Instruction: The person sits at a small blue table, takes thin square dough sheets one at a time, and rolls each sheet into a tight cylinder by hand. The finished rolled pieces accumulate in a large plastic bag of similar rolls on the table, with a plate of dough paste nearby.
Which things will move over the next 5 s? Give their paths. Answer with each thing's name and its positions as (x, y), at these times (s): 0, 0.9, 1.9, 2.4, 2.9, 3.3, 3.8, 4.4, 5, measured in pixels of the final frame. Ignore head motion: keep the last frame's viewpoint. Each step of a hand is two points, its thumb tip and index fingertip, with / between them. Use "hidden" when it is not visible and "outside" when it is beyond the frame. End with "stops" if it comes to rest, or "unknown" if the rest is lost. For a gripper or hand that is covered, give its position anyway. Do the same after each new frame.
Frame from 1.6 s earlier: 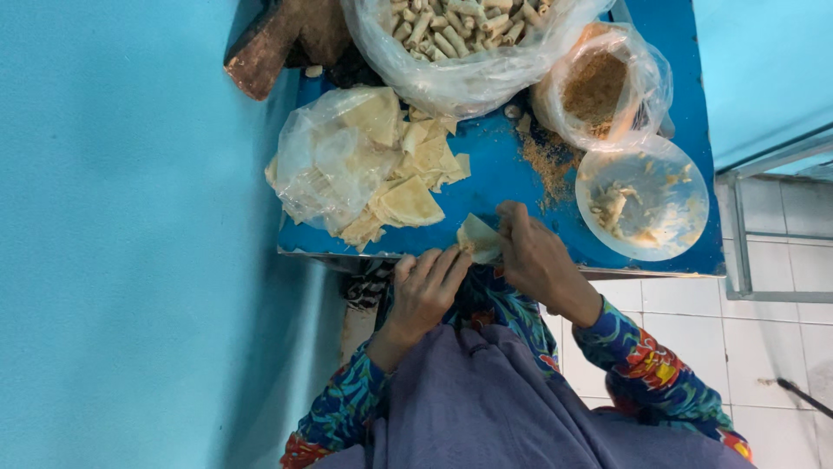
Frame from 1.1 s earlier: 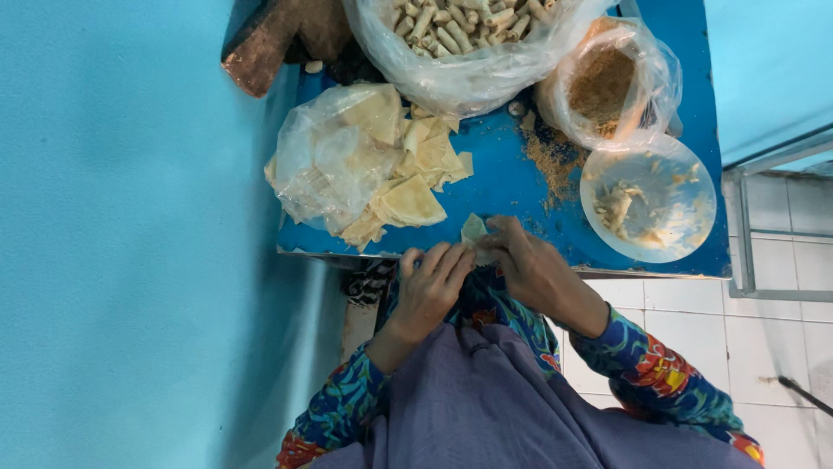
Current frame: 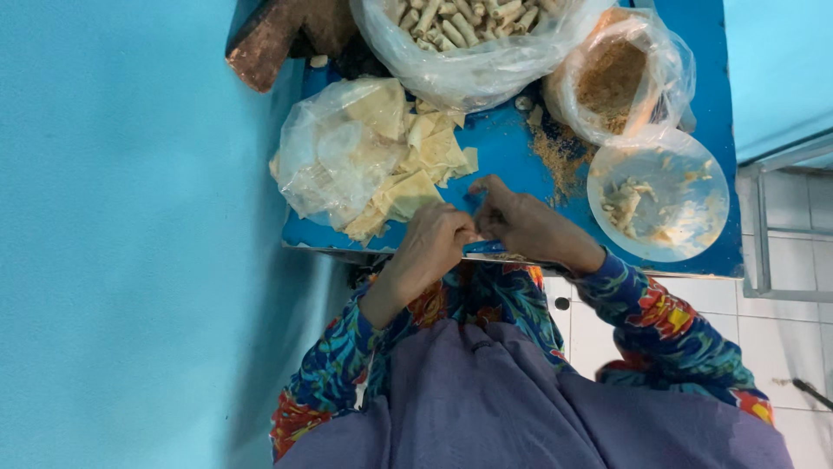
thin pale dough sheet: (414, 195) (414, 195) (424, 189) (420, 187) (430, 185) (455, 232) (468, 234) (468, 234) (477, 237)
left hand: (472, 231)/(467, 232) (465, 249)/(467, 224) (412, 229)/(410, 207) (417, 233)/(418, 215) (424, 229)/(417, 212) (453, 251)/(443, 228) (460, 261)/(456, 243) (457, 263)/(457, 243) (464, 260)/(459, 250)
right hand: (484, 229)/(474, 191) (501, 246)/(484, 215) (454, 204)/(435, 157) (431, 199)/(422, 155) (440, 183)/(440, 148) (476, 241)/(465, 210) (661, 280)/(654, 234) (641, 270)/(632, 240) (498, 256)/(465, 221)

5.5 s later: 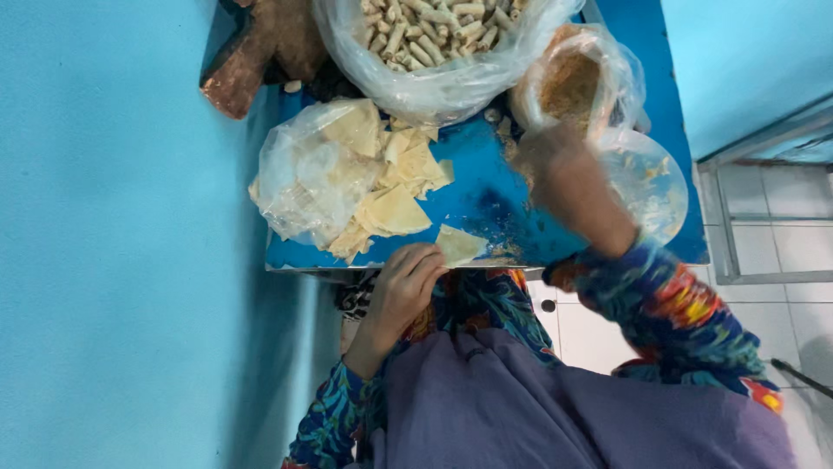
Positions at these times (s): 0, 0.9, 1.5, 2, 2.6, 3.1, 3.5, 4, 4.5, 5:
thin pale dough sheet: (458, 245) (459, 244) (456, 247) (457, 246) (451, 246) (452, 239) (450, 238) (449, 234) (445, 223) hidden
left hand: (446, 269)/(442, 259) (443, 269)/(438, 259) (443, 270)/(440, 263) (448, 271)/(448, 254) (442, 266)/(446, 258) (443, 265)/(446, 253) (443, 243)/(438, 245) (432, 256)/(436, 235) (442, 239)/(416, 200) (390, 250)/(381, 227)
right hand: (539, 176)/(518, 164) (549, 76)/(569, 49) (483, 260)/(465, 238) (481, 245)/(473, 220) (466, 274)/(453, 234) (466, 260)/(458, 230) (456, 245)/(448, 208) (469, 246)/(459, 223) (474, 256)/(448, 190) (476, 145)/(461, 102)

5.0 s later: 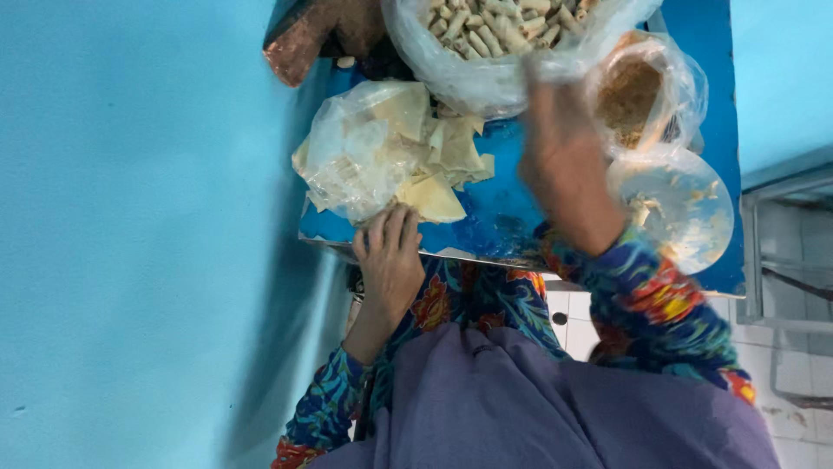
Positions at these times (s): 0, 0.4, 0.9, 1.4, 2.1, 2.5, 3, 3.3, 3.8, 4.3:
thin pale dough sheet: (433, 199) (424, 192) (431, 187) (488, 163) (493, 243) stops
left hand: (418, 236)/(414, 212) (422, 235)/(411, 216) (439, 235)/(434, 214) (432, 237)/(432, 217) (471, 268)/(470, 257) (469, 266)/(468, 256) (471, 266)/(470, 254) (470, 265)/(471, 251) (469, 264)/(479, 253) (470, 264)/(478, 255)
right hand: (525, 141)/(519, 95) (445, 205)/(439, 168) (444, 200)/(446, 168) (505, 148)/(515, 126) (636, 251)/(622, 224) (672, 261)/(631, 228) (694, 233)/(673, 208) (670, 235)/(651, 212) (624, 225)/(585, 212) (513, 249)/(502, 210)

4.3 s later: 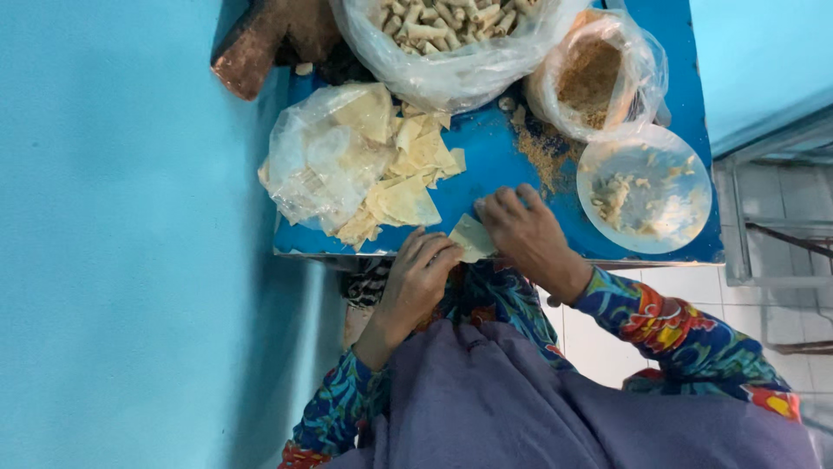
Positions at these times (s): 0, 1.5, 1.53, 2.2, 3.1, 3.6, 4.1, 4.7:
left hand: (451, 261)/(458, 251) (458, 262)/(459, 252) (458, 262)/(459, 253) (453, 256)/(456, 249) (459, 252)/(464, 243) (456, 260)/(462, 243) (457, 237)/(453, 238) (447, 260)/(455, 238)
right hand: (494, 240)/(479, 203) (526, 159)/(533, 138) (513, 179)/(519, 158) (508, 264)/(495, 244) (482, 255)/(473, 209) (485, 255)/(474, 217) (476, 246)/(464, 199) (491, 247)/(464, 212)

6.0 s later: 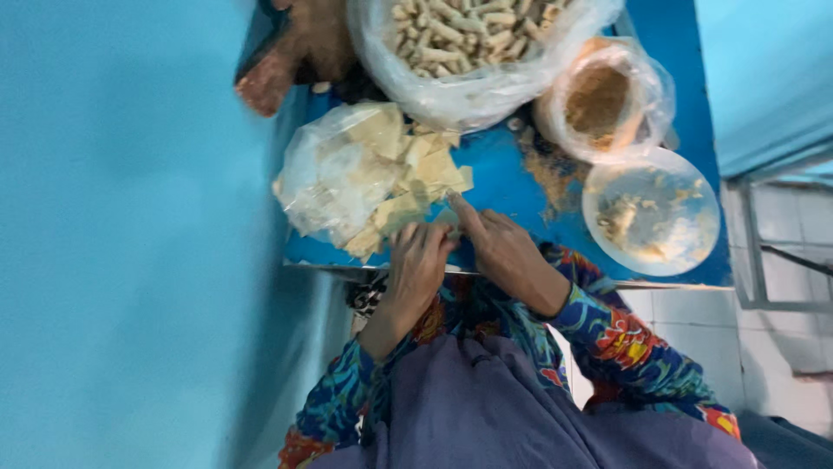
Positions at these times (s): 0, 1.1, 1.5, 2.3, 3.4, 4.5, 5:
thin pale dough sheet: (441, 220) (468, 247) (468, 247) (475, 248) (475, 244) (477, 234) (465, 230)
left hand: (454, 244)/(448, 233) (609, 313)/(627, 269) (588, 316)/(604, 278) (468, 276)/(477, 265) (468, 274)/(478, 262) (469, 264)/(473, 255) (458, 260)/(466, 250)
right hand: (473, 240)/(453, 190) (663, 240)/(635, 220) (589, 255)/(575, 207) (504, 248)/(472, 225) (498, 241)/(482, 214) (560, 94)/(574, 78) (475, 254)/(468, 236)

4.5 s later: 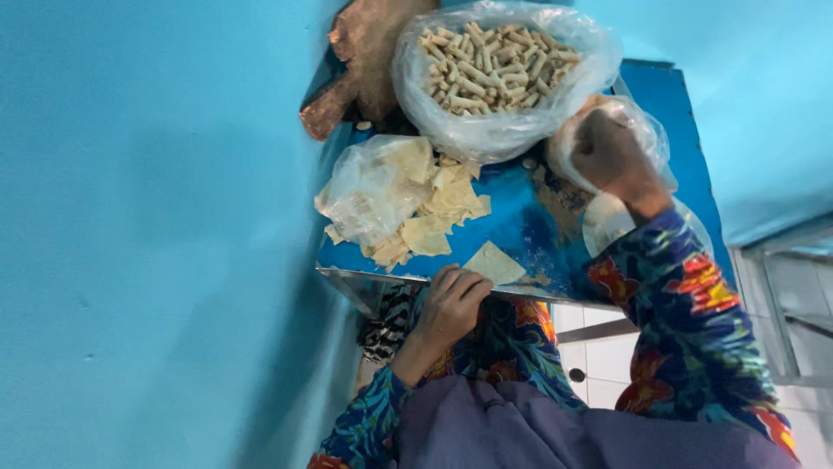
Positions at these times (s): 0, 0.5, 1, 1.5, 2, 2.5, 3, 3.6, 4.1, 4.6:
thin pale dough sheet: (493, 264) (482, 260) (490, 259) (490, 258) (488, 262) (483, 261) (491, 260) (486, 253) (484, 247) (484, 246)
left hand: (484, 293)/(489, 284) (474, 291)/(482, 282) (465, 272)/(455, 268) (471, 275)/(475, 267) (468, 278)/(470, 260) (469, 283)/(470, 259) (474, 283)/(476, 267) (470, 278)/(480, 268) (469, 259)/(476, 253) (477, 251)/(472, 251)
right hand: (569, 146)/(582, 134) (491, 282)/(485, 264) (518, 262)/(523, 247) (512, 261)/(510, 238) (507, 267)/(501, 244) (506, 275)/(491, 250) (518, 271)/(518, 239) (507, 279)/(492, 238) (486, 260)/(481, 216) (486, 263)/(490, 226)

